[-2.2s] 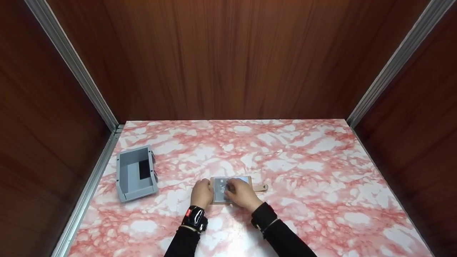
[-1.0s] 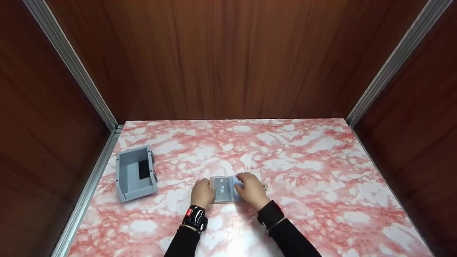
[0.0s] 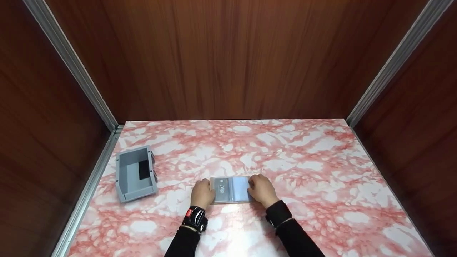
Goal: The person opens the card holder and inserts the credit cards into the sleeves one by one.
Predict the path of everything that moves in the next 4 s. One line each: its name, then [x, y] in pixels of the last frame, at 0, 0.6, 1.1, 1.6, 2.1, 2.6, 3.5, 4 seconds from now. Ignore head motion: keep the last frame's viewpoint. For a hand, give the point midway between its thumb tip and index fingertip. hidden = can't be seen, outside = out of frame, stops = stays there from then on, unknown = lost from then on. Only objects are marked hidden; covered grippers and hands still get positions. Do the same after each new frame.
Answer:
left hand: [216, 185] [215, 185] [203, 179] [182, 164] [167, 159] [155, 160] [144, 165] [144, 166]

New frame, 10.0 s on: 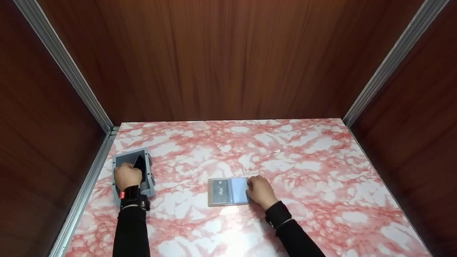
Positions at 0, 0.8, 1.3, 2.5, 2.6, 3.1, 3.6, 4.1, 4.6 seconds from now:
black credit card: [139, 164] [133, 152] [140, 149] [187, 161] [192, 162] [210, 165] [226, 171] [231, 176] [232, 177]
left hand: [137, 167] [128, 155] [134, 153] [182, 163] [187, 163] [205, 166] [221, 172] [228, 178] [229, 180]
right hand: [252, 186] [252, 186] [252, 186] [247, 179] [247, 177] [240, 177] [236, 172] [239, 171] [241, 172]

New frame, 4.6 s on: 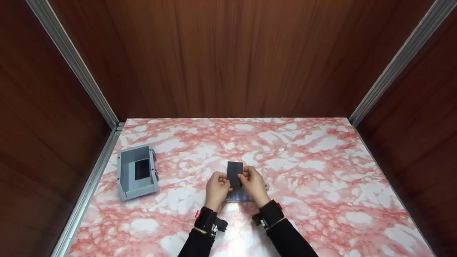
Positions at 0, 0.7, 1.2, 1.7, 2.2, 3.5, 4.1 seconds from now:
black credit card: [235, 175] [237, 178] [238, 181] [237, 184] stops
left hand: [232, 177] [223, 175] [218, 177] [218, 181] stops
right hand: [244, 170] [246, 172] [247, 175] [246, 178] stops

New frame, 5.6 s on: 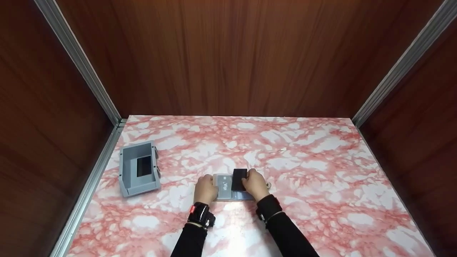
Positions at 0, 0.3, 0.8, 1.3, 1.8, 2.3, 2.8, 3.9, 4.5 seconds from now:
black credit card: [239, 180] [239, 180] [237, 184] [237, 187] [235, 186] [232, 186] [229, 186] [226, 187] [225, 187]
right hand: [249, 176] [249, 176] [247, 180] [246, 183] [244, 183] [241, 182] [239, 181] stops

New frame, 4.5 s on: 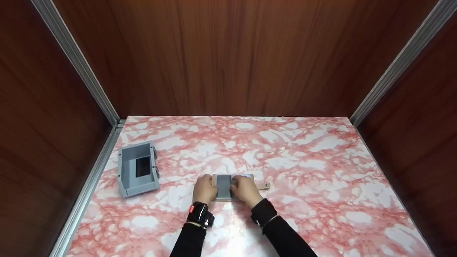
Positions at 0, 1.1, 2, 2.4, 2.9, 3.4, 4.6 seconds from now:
left hand: [218, 180] [218, 180] [218, 180] [217, 180] [203, 171] [182, 158] [145, 153]
right hand: [236, 180] [255, 176] [258, 181] stops

